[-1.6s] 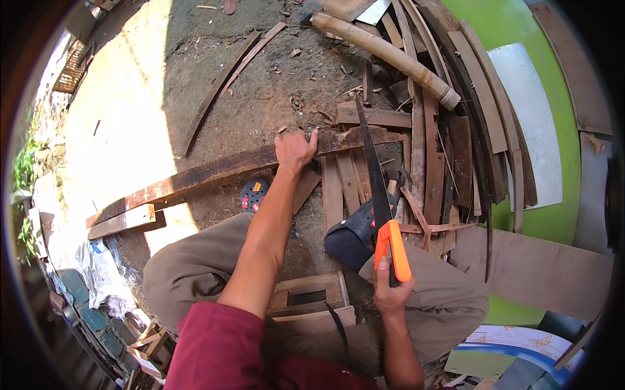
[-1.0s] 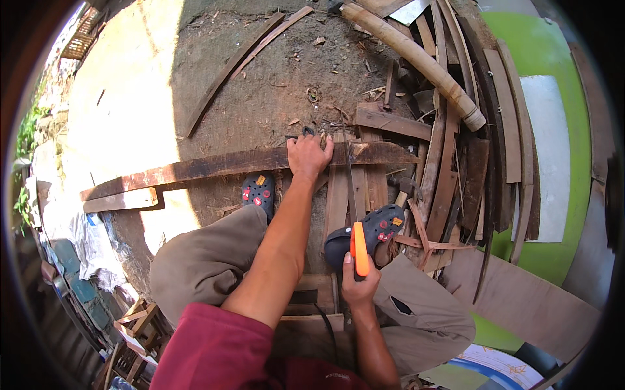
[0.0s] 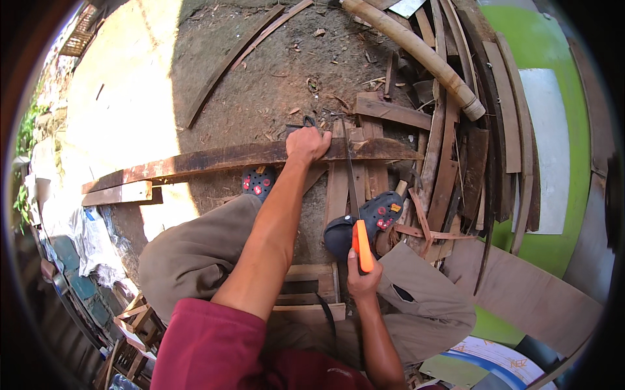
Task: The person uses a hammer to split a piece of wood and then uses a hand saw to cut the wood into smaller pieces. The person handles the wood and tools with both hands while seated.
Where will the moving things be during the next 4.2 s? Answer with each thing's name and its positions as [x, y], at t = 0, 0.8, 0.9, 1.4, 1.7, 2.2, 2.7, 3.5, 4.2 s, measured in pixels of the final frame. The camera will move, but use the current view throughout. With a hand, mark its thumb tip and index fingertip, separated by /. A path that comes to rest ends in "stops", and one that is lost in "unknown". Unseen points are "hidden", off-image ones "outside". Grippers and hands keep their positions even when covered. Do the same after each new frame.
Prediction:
hand saw with orange handle: [354, 205] [355, 215] [359, 191] [352, 196] [350, 204] [352, 208] [353, 219] [351, 148] [358, 212]
right hand: [352, 249]/[353, 255] [354, 259]/[353, 260] [356, 238]/[353, 246] [348, 244]/[348, 249] [349, 253]/[349, 258] [352, 257]/[352, 262] [356, 266]/[354, 270] [346, 200]/[348, 210] [354, 257]/[353, 260]

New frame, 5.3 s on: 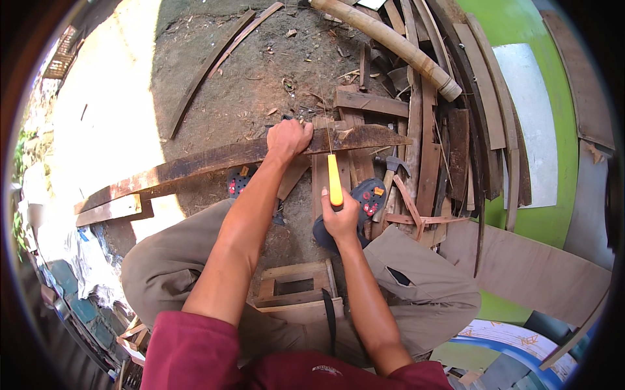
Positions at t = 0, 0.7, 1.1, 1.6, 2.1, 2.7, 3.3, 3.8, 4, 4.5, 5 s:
hand saw with orange handle: [330, 148] [323, 153] [330, 199] [338, 189] [336, 171] [336, 173] [340, 187] [329, 195] [342, 190] [333, 184] [338, 174]
long dark wooden beam: [236, 154] [228, 158] [222, 162] [230, 161] [232, 157] [226, 148] [224, 158] [219, 171] [227, 167] [216, 160] [216, 160]
left hand: [308, 125]/[293, 134] [294, 133]/[283, 134] [296, 135]/[284, 139] [298, 138]/[286, 142] [306, 141]/[287, 135] [285, 139]/[279, 124] [287, 156]/[278, 133] [296, 172]/[281, 149] [302, 173]/[285, 149] [287, 196]/[272, 178] [293, 195]/[283, 170]
right hand: [324, 191]/[327, 194] [321, 192]/[323, 197] [335, 252]/[337, 256] [343, 242]/[343, 250] [336, 215]/[337, 219] [333, 220]/[335, 222] [341, 234]/[343, 234] [331, 235]/[334, 231] [336, 226]/[339, 223] [323, 214]/[328, 204] [335, 211]/[343, 198]

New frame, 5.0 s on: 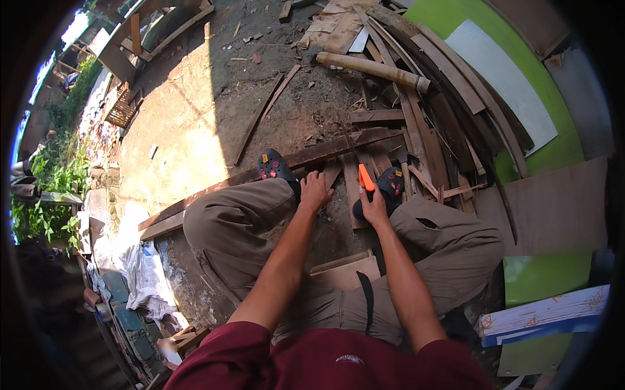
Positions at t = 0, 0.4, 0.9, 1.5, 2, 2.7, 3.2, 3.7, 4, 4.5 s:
hand saw with orange handle: [357, 162] [355, 164] [354, 151] [350, 143] [349, 147] [353, 152] [352, 143] [343, 127] [347, 130] [360, 162]
long dark wooden beam: [269, 169] [276, 172] [280, 170] [282, 169] [282, 169] [284, 168] [285, 166] [286, 166] [285, 167] [281, 168]
left hand: [331, 190]/[321, 173] [329, 168]/[323, 146] [330, 164]/[327, 150] [324, 163]/[325, 150] [324, 162]/[324, 149] [324, 162]/[326, 149] [325, 160]/[326, 150] [323, 161]/[324, 150] [324, 160]/[326, 151] [320, 163]/[320, 162]
right hand: [360, 188]/[367, 183] [360, 193]/[365, 189] [362, 177]/[368, 177] [359, 168]/[363, 170] [357, 170]/[361, 173] [361, 176]/[363, 176] [361, 173]/[364, 172] [350, 155]/[354, 158] [352, 159]/[354, 163] [370, 196]/[370, 199]

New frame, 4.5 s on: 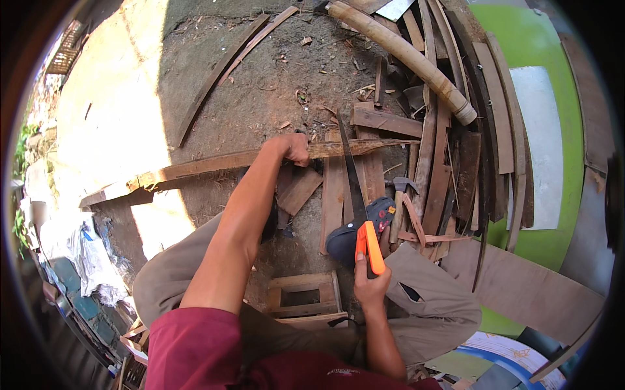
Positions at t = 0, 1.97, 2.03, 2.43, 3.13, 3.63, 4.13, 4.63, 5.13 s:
hand saw with orange handle: [357, 200] [352, 198] [354, 215] [350, 194] [349, 156] [350, 161] [350, 202] [358, 233] [353, 209]
left hand: [297, 164]/[296, 158] [325, 172]/[309, 152] [324, 175]/[305, 157] [323, 171]/[307, 152] [326, 171]/[308, 153] [325, 167]/[308, 147] stops
right hand: [360, 255]/[358, 256] [346, 234]/[347, 237] [350, 273]/[352, 276] [348, 246]/[347, 252] [347, 203]/[348, 214] [347, 208]/[349, 218] [347, 257]/[347, 261] [359, 291]/[357, 291] [354, 268]/[353, 273]

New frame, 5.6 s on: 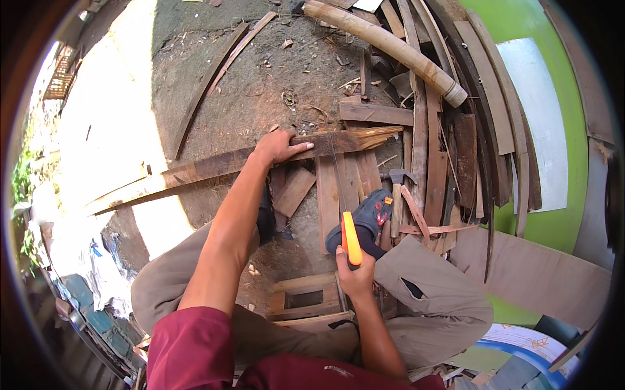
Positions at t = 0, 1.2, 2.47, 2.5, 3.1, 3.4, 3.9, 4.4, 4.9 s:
hand saw with orange handle: [342, 198] [496, 198] [441, 202] stops
long dark wooden beam: [239, 160] [248, 240] [276, 153] [276, 153] [272, 137] [269, 113] [273, 128] [271, 133] [279, 131]
short flat wood block: [294, 191] [294, 191] [294, 191] [294, 191] [294, 194] [295, 178] [354, 136] [353, 141] [353, 141]
left hand: [311, 145]/[291, 138] [376, 202]/[360, 159] [285, 167]/[286, 138] [284, 168]/[285, 139] [283, 153]/[285, 120] [273, 133]/[272, 99] [283, 142]/[280, 116] [284, 150]/[281, 117] [280, 148]/[280, 118]
right hand: [339, 249]/[340, 252] [473, 271]/[472, 254] [390, 197]/[401, 188] [390, 197]/[401, 187] [302, 185]/[296, 171] [304, 196]/[312, 177] [336, 149]/[365, 141] [367, 174]/[378, 165] [401, 213]/[405, 216]

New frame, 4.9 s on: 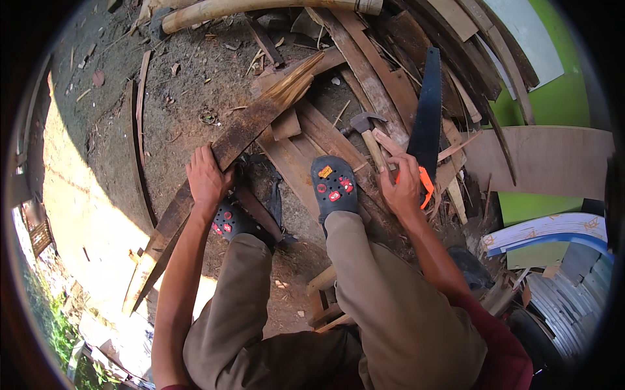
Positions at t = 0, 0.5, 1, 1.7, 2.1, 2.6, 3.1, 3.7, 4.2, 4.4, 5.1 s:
hand saw with orange handle: [425, 136] [426, 134] [401, 128] [245, 149] [246, 124] [296, 190] [226, 128] [260, 150] [261, 148] [299, 177] [225, 112]
long dark wooden beam: [217, 156] [222, 152] [207, 173] [195, 190] [192, 195] [192, 195] [192, 192] [192, 194] [190, 198] [194, 193] [196, 186]
left hand: [229, 170]/[209, 145] [236, 164]/[210, 144] [217, 131]/[218, 145] [221, 130]/[222, 147] [222, 130]/[225, 146] [223, 130]/[224, 148] [223, 129]/[225, 146] [224, 137]/[226, 152] [219, 133]/[222, 151] stops
right hand: [387, 165]/[393, 165] [396, 194]/[408, 184] [393, 203]/[404, 194] [288, 210]/[286, 182] [308, 177]/[341, 169] [348, 259]/[357, 258] [272, 171]/[286, 175] [304, 200]/[314, 208] [304, 198]/[311, 204] [344, 237]/[338, 229] [271, 161]/[283, 168]

